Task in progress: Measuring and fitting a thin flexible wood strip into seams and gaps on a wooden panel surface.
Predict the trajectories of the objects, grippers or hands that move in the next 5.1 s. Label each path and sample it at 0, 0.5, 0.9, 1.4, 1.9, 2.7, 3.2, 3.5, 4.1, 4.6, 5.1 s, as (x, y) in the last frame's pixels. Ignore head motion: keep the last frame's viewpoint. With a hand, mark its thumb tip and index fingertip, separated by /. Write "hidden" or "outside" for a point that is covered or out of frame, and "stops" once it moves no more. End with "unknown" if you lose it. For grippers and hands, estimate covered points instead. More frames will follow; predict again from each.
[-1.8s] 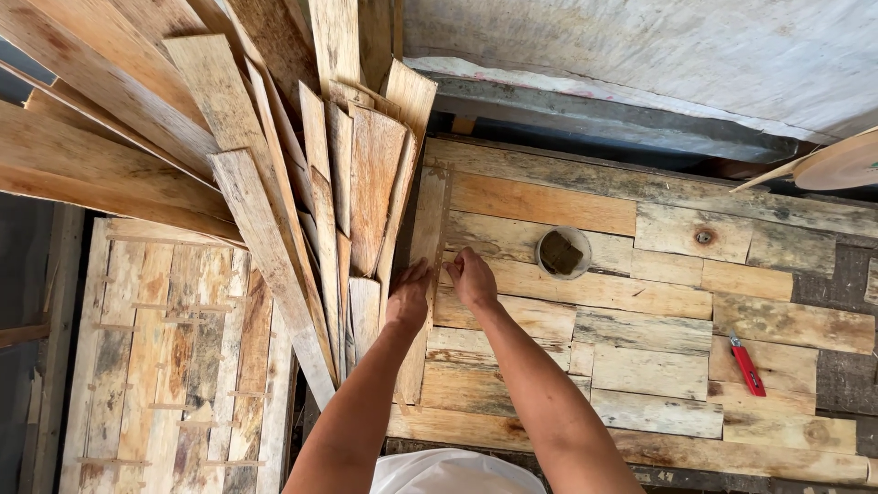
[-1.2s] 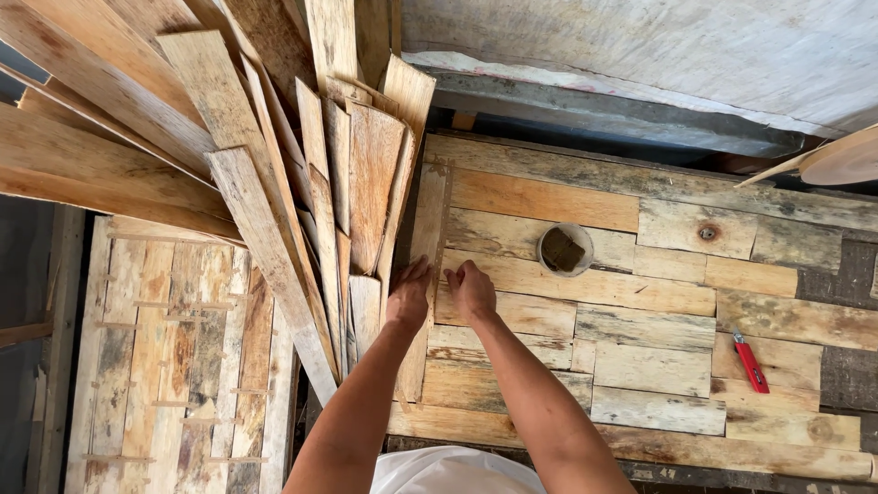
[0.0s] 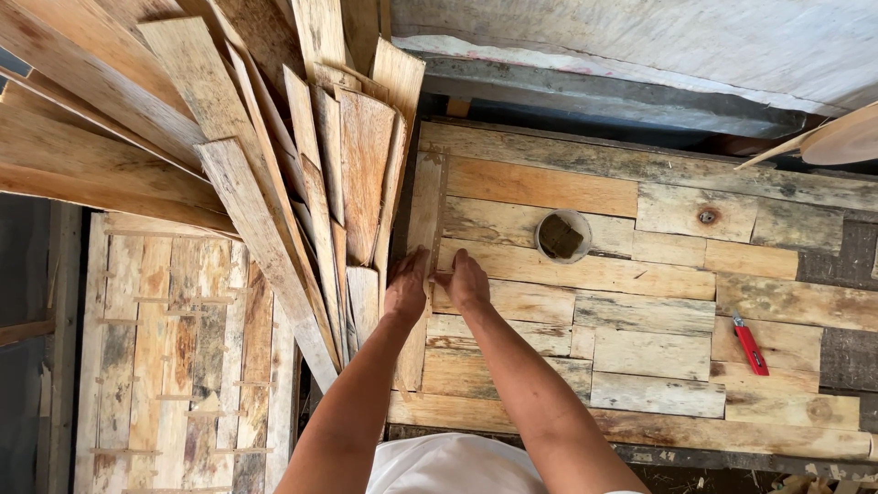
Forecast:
left hand: (413, 279)/(423, 248) (424, 282)/(424, 249) (426, 293)/(424, 249) (414, 280)/(425, 247) (417, 279)/(427, 250) (426, 280)/(431, 250) (422, 279)/(430, 250) (425, 280)/(431, 251) (422, 297)/(430, 271) (415, 333)/(416, 305) (420, 341)/(416, 307)
right hand: (442, 264)/(453, 270) (428, 290)/(455, 260) (428, 303)/(453, 267) (427, 323)/(447, 274) (442, 285)/(453, 278) (428, 247)/(456, 245) (426, 238)/(456, 245) (429, 232)/(458, 242) (450, 311)/(459, 299) (440, 343)/(453, 318) (440, 341)/(451, 316)

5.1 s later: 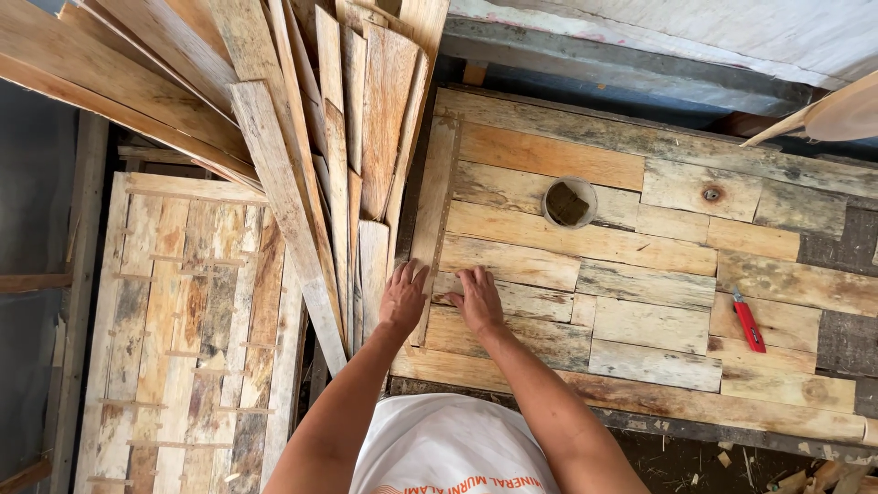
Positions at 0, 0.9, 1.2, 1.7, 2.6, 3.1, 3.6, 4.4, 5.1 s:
left hand: (426, 297)/(424, 264) (425, 296)/(425, 264) (425, 296)/(428, 260) (404, 291)/(436, 263) (412, 293)/(428, 270) (419, 289)/(425, 274) (428, 289)/(423, 269) (530, 326)/(523, 293) (529, 321)/(518, 307)
right hand: (446, 297)/(457, 274) (460, 281)/(485, 243) (461, 281)/(484, 243) (463, 278)/(485, 242) (473, 272)/(481, 242) (474, 287)/(483, 283) (512, 293)/(512, 293) (595, 320)/(598, 300) (583, 317)/(588, 305)

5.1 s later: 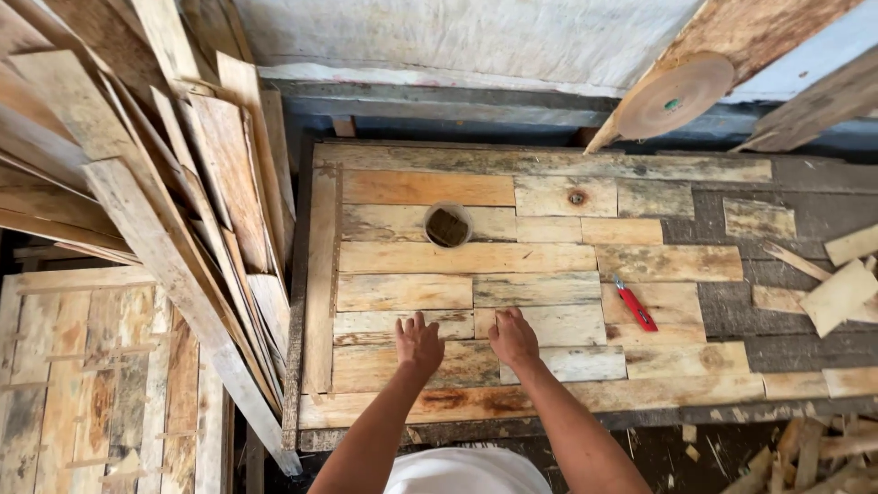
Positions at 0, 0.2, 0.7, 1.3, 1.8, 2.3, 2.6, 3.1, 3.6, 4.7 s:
large roll of brown paper tape: (674, 99) (674, 99) (674, 99) (674, 99) (660, 124) (639, 120) (639, 120) (634, 127) (625, 124) (625, 124)
long curled strip of brown tape: hidden hidden hidden hidden hidden (651, 160) (611, 186) (623, 197) (616, 179) (621, 207)
left hand: (442, 340)/(431, 329) (441, 341)/(432, 328) (451, 328)/(436, 325) (546, 248)/(538, 241) (567, 197)/(559, 190) (567, 217)/(550, 214) (561, 218)/(544, 216) (551, 214)/(539, 213) (589, 226)/(563, 223) (553, 232)/(544, 233)
right hand: (493, 326)/(498, 314) (492, 328)/(497, 313) (490, 328)/(495, 312) (576, 223)/(571, 223) (636, 115)/(633, 93) (586, 221)/(575, 219) (591, 205)/(588, 200) (586, 176)/(591, 151) (568, 251)/(559, 245) (576, 176)/(579, 156)

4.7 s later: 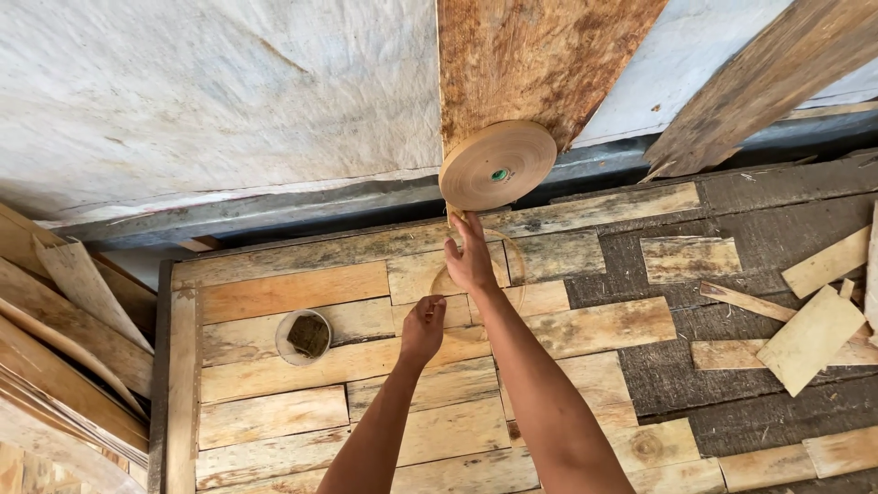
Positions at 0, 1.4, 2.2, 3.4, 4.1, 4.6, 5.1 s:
long curled strip of brown tape: (514, 261) (406, 317) (461, 288) (407, 300) (453, 335) (455, 341) (406, 316)
left hand: (442, 301)/(441, 299) (452, 270)/(442, 257) (463, 229)/(461, 230) (460, 242)/(453, 226) (469, 225)/(464, 209) (468, 226)/(463, 208) (458, 267)/(449, 251)
right hand: (449, 237)/(451, 212) (468, 217)/(473, 216) (466, 216)/(465, 219) (488, 215)/(479, 219) (477, 220)/(472, 220) (488, 224)/(479, 221) (471, 260)/(460, 263)

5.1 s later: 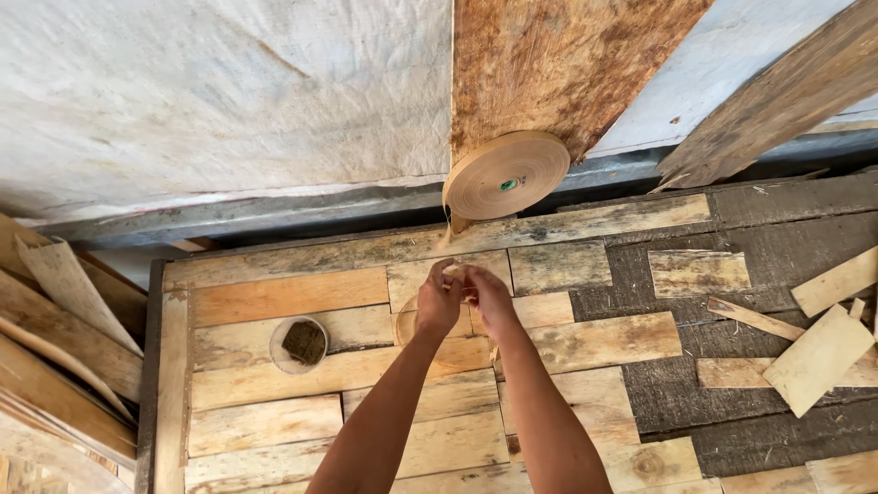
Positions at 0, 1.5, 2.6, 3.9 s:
long curled strip of brown tape: (403, 325) (465, 278) (458, 282) (447, 304)
short strip of brown tape: hidden hidden (335, 404) (346, 338)
left hand: (459, 279)/(451, 262) (409, 406)/(409, 404) (349, 419)/(355, 418) (323, 372)/(334, 384)
right hand: (472, 271)/(461, 273) (436, 374)/(436, 366) (403, 382)/(405, 385) (355, 321)/(357, 323)

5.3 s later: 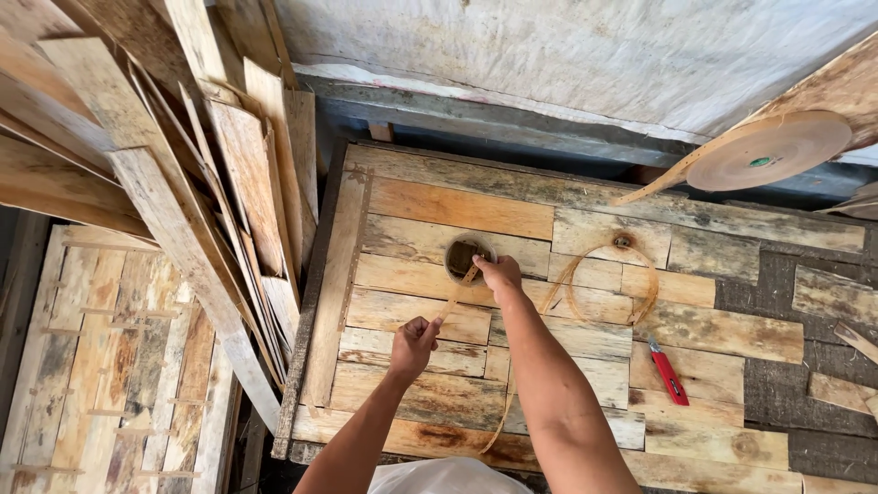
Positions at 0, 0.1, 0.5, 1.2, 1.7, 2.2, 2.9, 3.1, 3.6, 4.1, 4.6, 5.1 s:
short strip of brown tape: (457, 292) (457, 293) (463, 297) (462, 331) (453, 354) (444, 395) (381, 390) (363, 383) (352, 382) (353, 381) (344, 386) (344, 387)
left hand: (439, 319)/(435, 339) (439, 322)/(433, 342) (436, 330)/(434, 349) (434, 361)/(435, 365) (420, 391)/(424, 388) (418, 424)/(418, 427) (366, 424)/(364, 430) (351, 419)/(351, 424) (343, 413)/(341, 419) (346, 412)/(343, 417) (338, 373)/(344, 344) (338, 371)/(347, 340)
right hand: (475, 257)/(489, 264) (477, 253)/(489, 266) (486, 255)/(495, 263) (496, 286)/(497, 292) (485, 314)/(487, 318) (477, 343)/(481, 345) (401, 333)/(407, 334) (374, 325)/(382, 326) (358, 324)/(369, 326) (357, 323)/(367, 326) stops

